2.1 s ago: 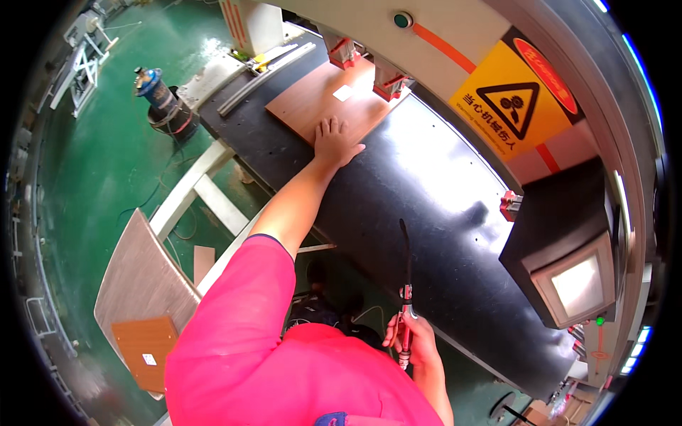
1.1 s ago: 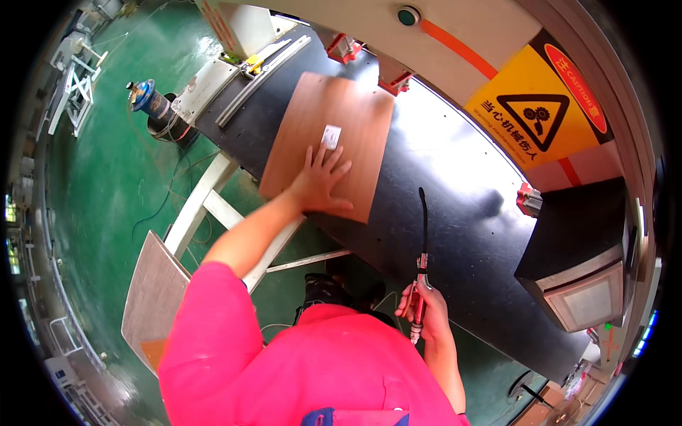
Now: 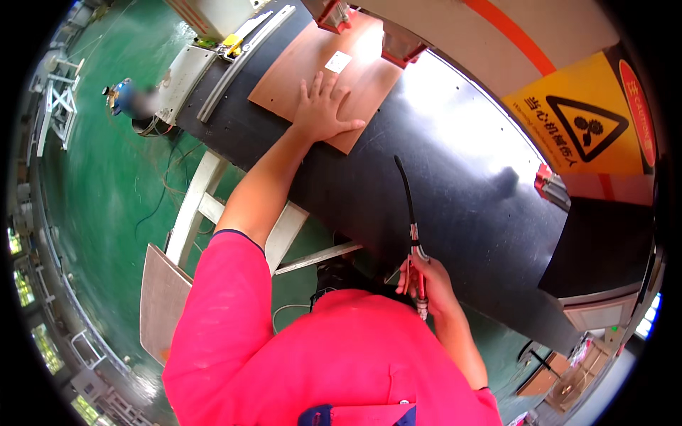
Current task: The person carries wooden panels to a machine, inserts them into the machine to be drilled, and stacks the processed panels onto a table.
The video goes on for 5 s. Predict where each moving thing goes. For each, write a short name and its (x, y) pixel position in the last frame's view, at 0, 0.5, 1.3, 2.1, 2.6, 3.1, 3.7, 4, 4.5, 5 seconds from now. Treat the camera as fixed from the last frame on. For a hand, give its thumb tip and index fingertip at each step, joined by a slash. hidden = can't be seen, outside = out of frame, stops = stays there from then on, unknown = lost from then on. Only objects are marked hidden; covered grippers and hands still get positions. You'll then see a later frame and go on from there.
air blow gun with long black nozzle: (417, 249) (407, 250) (414, 267) (413, 260) (422, 256) (445, 273) (455, 279) (499, 305) (533, 322) (576, 262)
brown wooden panel with white label: (331, 73) (331, 74) (332, 80) (332, 81) (335, 77) (361, 118) stops
left hand: (360, 124)/(345, 87) (362, 120)/(349, 81) (368, 124)/(353, 87) (372, 120)/(356, 84) (369, 109)/(347, 77) (445, 57)/outside outside (398, 117)/(395, 97) (498, 150)/(490, 132) (495, 141)/(496, 131)
right hand: (415, 253)/(405, 268) (404, 255)/(396, 270) (414, 273)/(403, 286) (413, 265)/(402, 280) (420, 263)/(410, 276) (443, 276)/(428, 288) (453, 282)/(437, 289) (497, 305)/(486, 305) (531, 319)/(528, 320) (583, 257)/(579, 251)

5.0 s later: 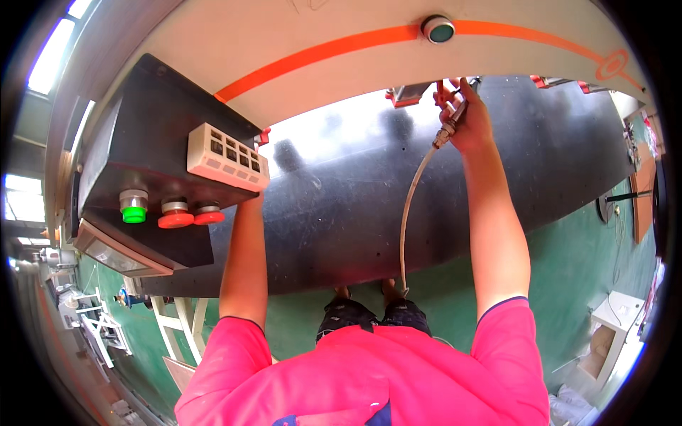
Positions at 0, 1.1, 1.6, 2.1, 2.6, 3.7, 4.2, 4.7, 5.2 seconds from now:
air blow gun with long black nozzle: (465, 96) (350, 119) (389, 132) (394, 229) (261, 326) (427, 281) (423, 265) (369, 268) (365, 268)
brown wooden panel with white label: outside outside outside outside (225, 417) (322, 288) (320, 265) (321, 226) (313, 176)
left hand: (229, 155)/(238, 141) (273, 155)/(265, 144) (262, 255)/(241, 245) (248, 403)/(251, 411) (255, 404)/(254, 401) (312, 328)/(314, 300) (334, 308)/(313, 292) (354, 288)/(338, 255) (330, 229)/(315, 195)
right hand: (462, 80)/(450, 82) (336, 95)/(340, 98) (387, 108)/(382, 102) (380, 231)/(371, 223) (267, 337)/(271, 331) (406, 298)/(409, 273) (412, 277)/(418, 280) (361, 273)/(362, 290) (359, 272)/(357, 288)

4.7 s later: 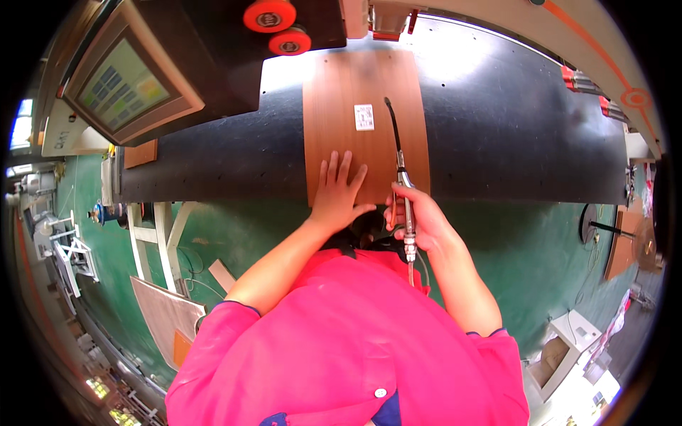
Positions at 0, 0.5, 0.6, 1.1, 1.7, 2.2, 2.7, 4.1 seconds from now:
air blow gun with long black nozzle: (404, 179) (400, 179) (400, 178) (451, 164) (512, 137) (511, 141) (507, 144) (513, 124)
brown wooden panel with white label: (364, 124) (366, 78) (366, 76) (365, 80) (365, 82) (372, 86) (371, 87) (360, 84)
left hand: (371, 207)/(364, 167) (360, 140)/(355, 102) (359, 141)/(354, 103) (358, 141)/(351, 104) (365, 130)/(358, 95) (413, 51)/(393, 16) (385, 101)/(365, 67) unknown
right hand: (395, 183)/(391, 202) (394, 181)/(386, 199) (395, 180)/(387, 198) (448, 170)/(429, 172) (519, 143)/(495, 153) (514, 151)/(489, 157) (514, 152)/(490, 166) (518, 131)/(493, 145)

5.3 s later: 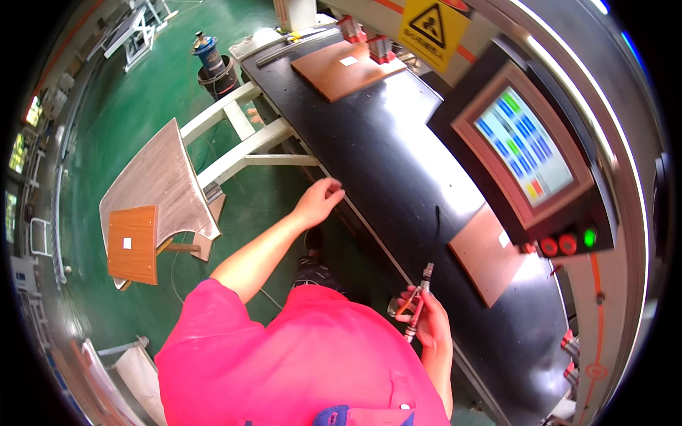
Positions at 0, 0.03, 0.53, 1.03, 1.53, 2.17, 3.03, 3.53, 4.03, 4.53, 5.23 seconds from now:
air blow gun with long black nozzle: (424, 285) (418, 276) (369, 158) (398, 198) (392, 211) (315, 201) (376, 209) (361, 184) (351, 165) (350, 161) (350, 159)
brown wooden panel with white label: (343, 66) (343, 66) (336, 65) (357, 120) (395, 170) (410, 180) stops
brown wooden panel with white label: (131, 244) (131, 244) (131, 244) (131, 244) (131, 244) (127, 251) (299, 125) (318, 100) (318, 84) (338, 69) (340, 68)
left hand: (342, 191)/(338, 185) (339, 181)/(335, 175) (344, 119)/(341, 101) (346, 148)/(337, 131) (359, 189)/(352, 165) (149, 283)/(151, 281) (239, 146)/(250, 133) (269, 102)/(275, 103) (301, 122)/(307, 97) (339, 93)/(338, 72) (339, 93)/(340, 73)
right hand: (424, 290)/(409, 289) (419, 280)/(403, 279) (367, 159)/(359, 171) (396, 194)/(391, 205) (394, 213)/(385, 222) (313, 200)/(314, 211) (374, 206)/(366, 217) (362, 178)/(353, 190) (350, 161)/(342, 172) (349, 155)/(342, 168) (348, 156)/(343, 165)

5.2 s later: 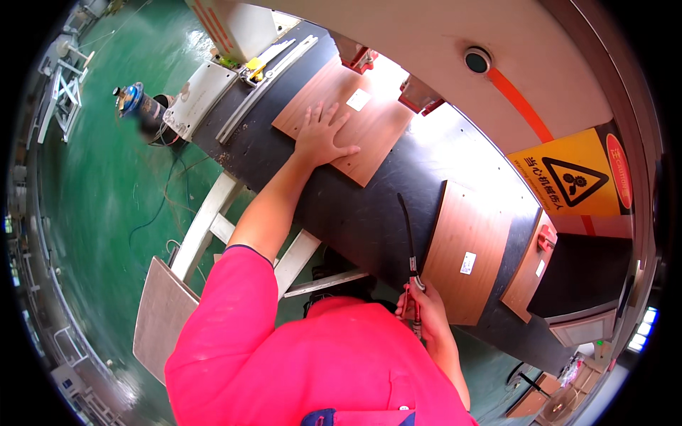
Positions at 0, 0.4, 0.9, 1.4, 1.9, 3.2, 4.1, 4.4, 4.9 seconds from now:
air blow gun with long black nozzle: (415, 281) (422, 264) (419, 269) (421, 272) (417, 277) (424, 289) (429, 292) (434, 302) (471, 355)
brown wooden panel with white label: (350, 113) (354, 116) (360, 115) (354, 120) (356, 121) hidden (372, 144) stops
left hand: (357, 150)/(347, 113) (358, 151)/(349, 114) (364, 151)/(354, 115) (364, 152)/(352, 115) (371, 148)/(361, 106) unknown
right hand: (414, 281)/(407, 287) (419, 261)/(414, 271) (418, 269)/(411, 276) (420, 271)/(412, 279) (417, 276)/(409, 285) (423, 289)/(418, 295) (431, 291)/(422, 296) (433, 304)/(425, 308) (471, 354)/(462, 356)

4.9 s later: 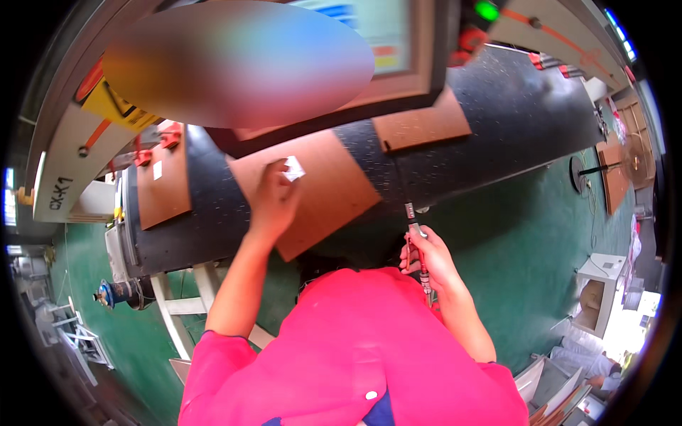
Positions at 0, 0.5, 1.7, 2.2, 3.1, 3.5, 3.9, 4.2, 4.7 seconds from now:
air blow gun with long black nozzle: (416, 229) (496, 244) (514, 190) (485, 153) (482, 168) (410, 181) (407, 186) (446, 204) (567, 213)
brown wooden panel with white label: (302, 183) (302, 183) (302, 183) (302, 183) (302, 183) (296, 186) (327, 212) (353, 233) (526, 170)
brown wooden panel with white label: (420, 119) (431, 100) (481, 149) (446, 123) (414, 98) (417, 105) stops
left hand: (297, 182)/(286, 163) (415, 154)/(407, 128) (450, 167)/(441, 132) (446, 192)/(423, 159) (421, 148)/(395, 117) (272, 222)/(246, 237) (326, 261)/(324, 257) (351, 291)/(337, 275) (517, 217)/(508, 202)
right hand: (412, 228)/(408, 239) (496, 243)/(494, 252) (512, 191)/(508, 196) (484, 155)/(477, 158) (482, 170)/(475, 173) (416, 196)/(413, 186) (411, 200)/(404, 187) (445, 221)/(439, 207) (561, 217)/(556, 208)

